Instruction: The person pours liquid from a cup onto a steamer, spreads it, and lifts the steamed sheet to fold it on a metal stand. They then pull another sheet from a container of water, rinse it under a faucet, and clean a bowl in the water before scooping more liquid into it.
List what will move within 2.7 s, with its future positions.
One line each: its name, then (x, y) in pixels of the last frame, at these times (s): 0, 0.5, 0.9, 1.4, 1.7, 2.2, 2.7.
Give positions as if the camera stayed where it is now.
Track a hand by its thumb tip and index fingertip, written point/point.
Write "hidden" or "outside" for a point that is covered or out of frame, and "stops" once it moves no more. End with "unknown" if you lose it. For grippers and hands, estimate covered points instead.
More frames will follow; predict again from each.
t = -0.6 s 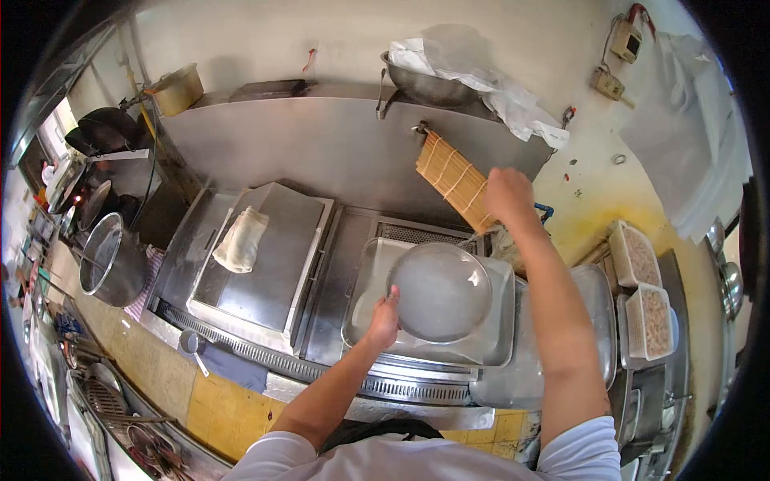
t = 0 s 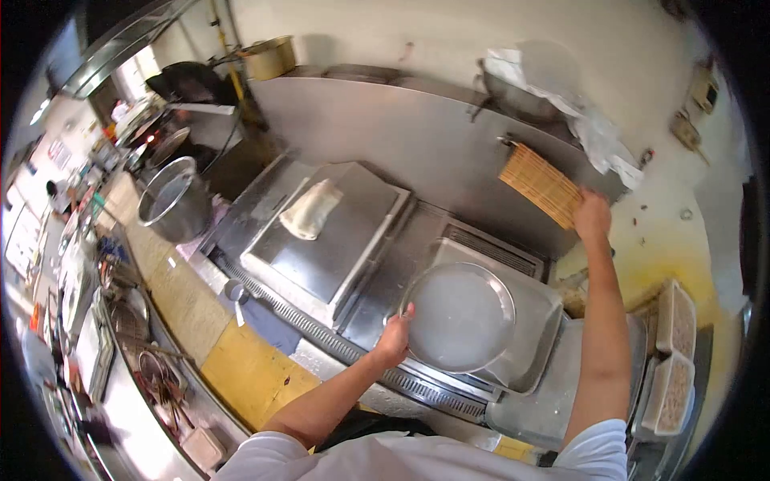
round shallow metal pan: (457, 317) (317, 324) (229, 318) (201, 271) (210, 246) (226, 238) (234, 240)
small metal cup with handle: (235, 291) (235, 291) (234, 290) (232, 290) (231, 289) (242, 286) (234, 242)
left hand: (411, 304)/(423, 308) (276, 321)/(294, 323) (201, 315)/(214, 317) (175, 269)/(178, 278) (187, 252)/(190, 258) (205, 244)/(207, 245) (215, 245)/(217, 245)
right hand: (583, 199)/(584, 188) (369, 324)/(377, 309) (256, 334)/(254, 323) (223, 283)/(226, 280) (232, 286)/(245, 282) (234, 295)/(237, 302) (225, 254)/(230, 253)

